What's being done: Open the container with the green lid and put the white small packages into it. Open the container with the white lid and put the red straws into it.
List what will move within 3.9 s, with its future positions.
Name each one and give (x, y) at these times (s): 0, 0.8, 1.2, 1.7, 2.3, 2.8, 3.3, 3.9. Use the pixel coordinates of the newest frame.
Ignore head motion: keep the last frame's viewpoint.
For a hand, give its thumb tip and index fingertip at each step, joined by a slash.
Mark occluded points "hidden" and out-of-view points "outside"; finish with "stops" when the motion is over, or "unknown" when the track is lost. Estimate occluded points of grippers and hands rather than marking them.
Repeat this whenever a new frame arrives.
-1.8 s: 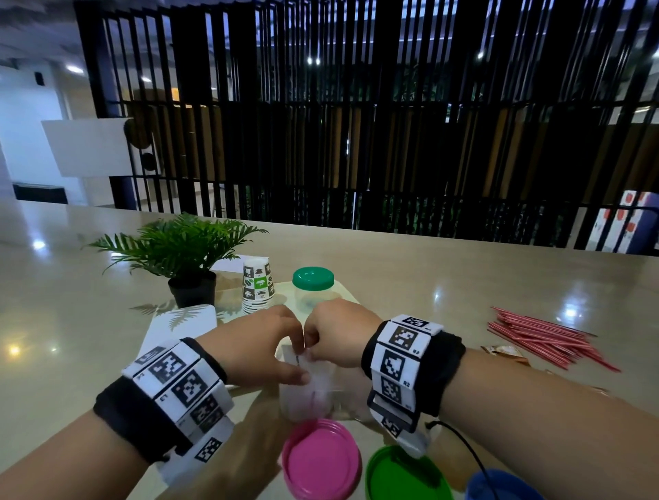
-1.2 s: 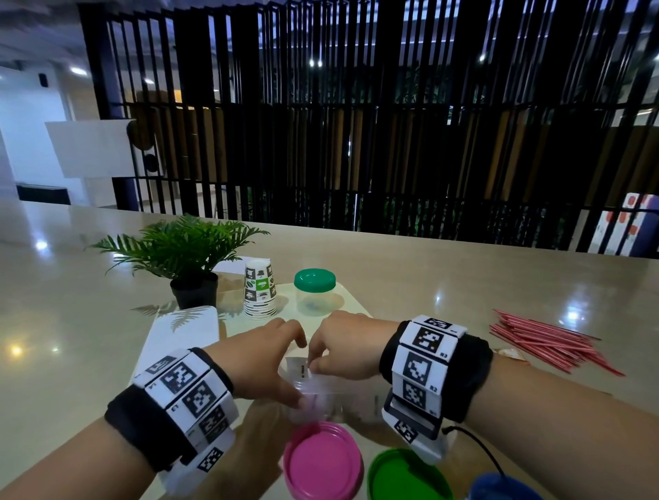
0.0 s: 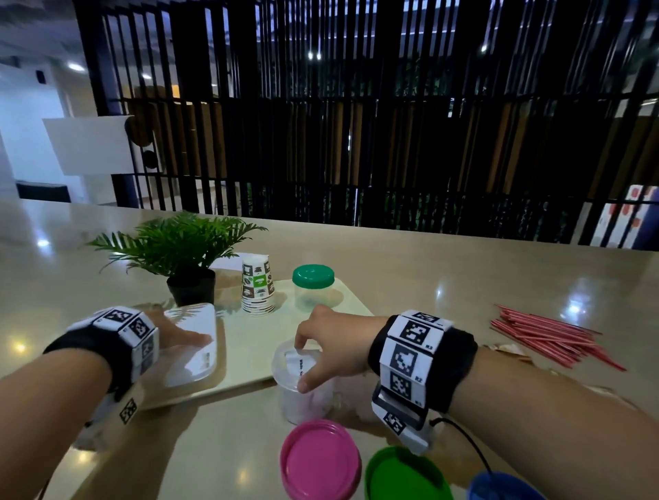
clear rectangular plastic container: (185, 356) (213, 345) (230, 322) (329, 218) (413, 206) (419, 229) (407, 240) (414, 249)
white rectangular lid: (188, 344) (219, 333) (236, 311) (346, 204) (401, 212) (404, 217) (406, 210) (426, 212)
left hand: (220, 334)/(159, 311) (227, 339)/(187, 330) (238, 317)/(212, 323) (354, 225)/(346, 222) (391, 194)/(430, 233) (393, 217)/(426, 244) (384, 228)/(439, 244) (395, 236)/(439, 248)
right hand: (296, 391)/(298, 346) (297, 390)/(292, 335) (294, 383)/(294, 327) (318, 289)/(337, 203) (408, 249)/(397, 211) (434, 240)/(401, 223) (436, 211)/(408, 218) (477, 185)/(457, 203)

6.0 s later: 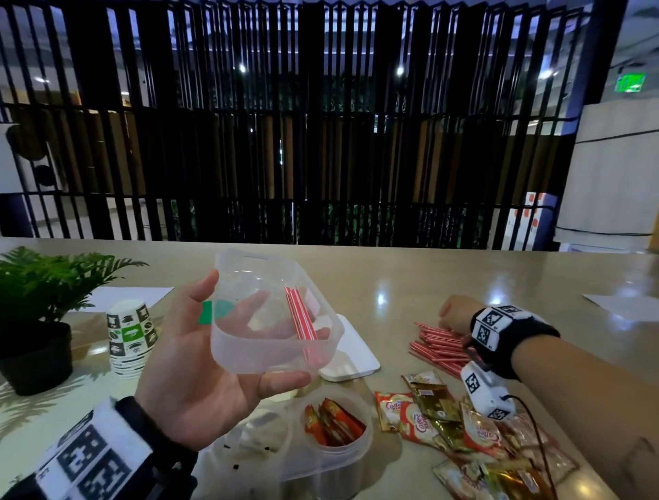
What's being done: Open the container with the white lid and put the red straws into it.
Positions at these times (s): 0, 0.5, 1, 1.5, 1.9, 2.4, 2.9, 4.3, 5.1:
clear rectangular plastic container: hidden (277, 312) (281, 318) (299, 327) (323, 336) (304, 334) (308, 345) (308, 331) (317, 327)
bunch of red straws: (445, 343) (448, 343) (446, 341) (445, 338) (405, 264) (263, 341) (241, 459) (314, 378) (332, 334)
bunch of red straws: hidden hidden hidden hidden (457, 374) (457, 374) (457, 374) (457, 374) (439, 346)
right hand: (442, 324)/(444, 322) (454, 363)/(454, 342) (453, 346)/(455, 334) (457, 351)/(453, 329) (401, 269)/(399, 269) (318, 304)/(323, 308) (320, 336)/(292, 316) (365, 269)/(365, 268) (443, 376)/(461, 361)

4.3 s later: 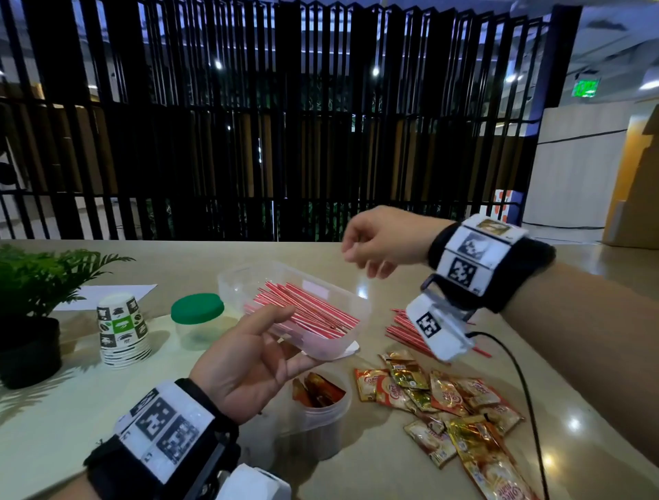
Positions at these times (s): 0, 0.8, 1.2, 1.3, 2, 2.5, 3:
clear rectangular plastic container: (295, 308) (302, 306) (306, 310) (305, 311) (319, 317) (329, 332) (320, 340)
bunch of red straws: (305, 309) (309, 307) (313, 312) (312, 313) (328, 319) hidden hidden
bunch of red straws: (410, 330) (413, 329) (406, 311) (404, 306) (384, 255) (336, 306) (328, 333)
left hand: (301, 310)/(312, 300) (298, 307)/(310, 288) (298, 309)/(313, 316) (299, 307)/(317, 312) (324, 320)/(334, 305) (347, 336)/(352, 327) (336, 335)/(351, 336)
right hand: (343, 255)/(344, 254) (417, 355)/(433, 342) unknown

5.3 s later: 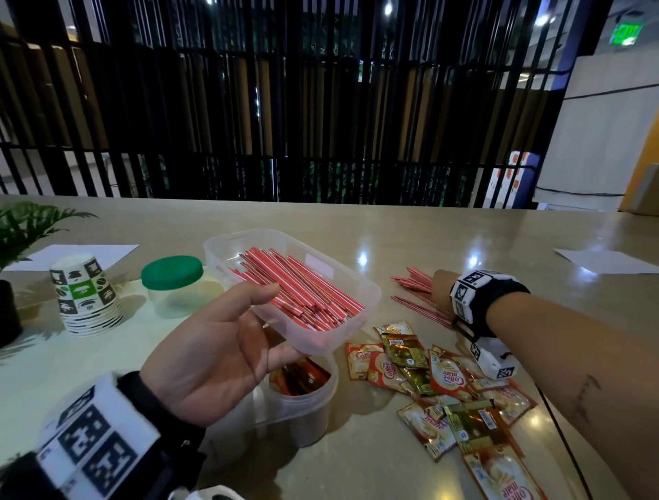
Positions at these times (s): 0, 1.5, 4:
clear rectangular plastic container: (291, 290) (312, 323) (303, 296)
bunch of red straws: (426, 286) (308, 305) hidden
left hand: (285, 288)/(300, 266) (330, 325)/(342, 308) (293, 291)/(318, 310)
right hand: (413, 298)/(427, 297) (304, 301)/(292, 282) (432, 263)/(431, 259)

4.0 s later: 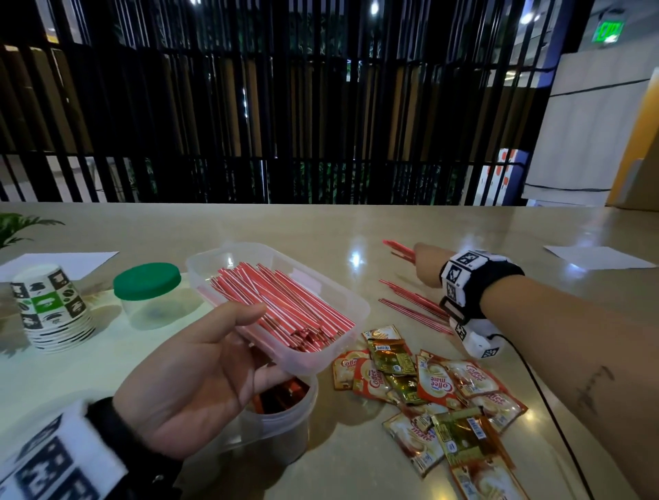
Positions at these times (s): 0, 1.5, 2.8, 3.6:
clear rectangular plastic container: (278, 305) (232, 331) (237, 324) (243, 308)
bunch of red straws: (411, 255) (215, 291) (237, 312) hidden
left hand: (267, 300)/(294, 320) (244, 332)/(265, 300) (241, 329)/(273, 307) (237, 311)/(262, 284)
right hand: (419, 264)/(419, 260) (241, 293)/(220, 294) (289, 337)/(269, 337) (394, 270)/(394, 272)

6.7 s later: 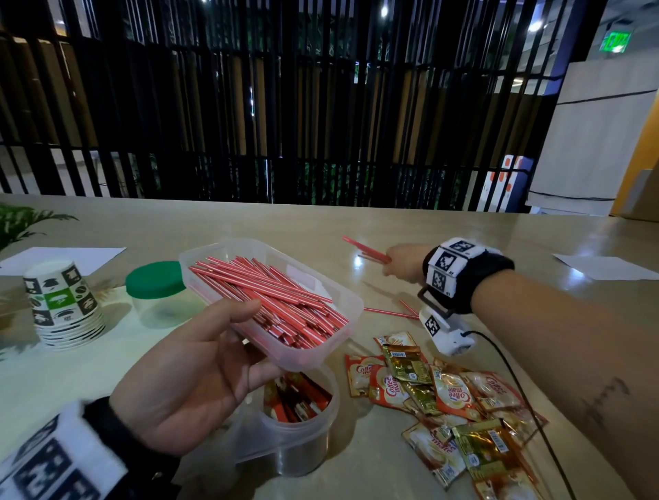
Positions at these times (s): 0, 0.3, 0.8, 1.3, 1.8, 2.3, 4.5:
clear rectangular plastic container: (272, 301) (276, 310) (250, 326) (259, 353) (253, 350) (248, 329) (251, 303)
bunch of red straws: (381, 257) (331, 173) (230, 314) (202, 333) (168, 402) (199, 358) hidden
single red straw: (391, 312) (391, 312) (391, 312) (391, 312) (391, 312) (391, 312) (386, 296)
left hand: (263, 304)/(288, 296) (279, 319)/(295, 289) (280, 343)/(275, 300) (291, 358)/(296, 322) (267, 350)/(291, 322) (256, 334)/(281, 309) (246, 303)/(271, 311)
right hand: (385, 270)/(390, 273) (323, 192)/(321, 195) (294, 286)/(307, 301) (249, 311)/(251, 299) (249, 297)/(230, 281) (324, 303)/(314, 298) (400, 303)/(399, 296)

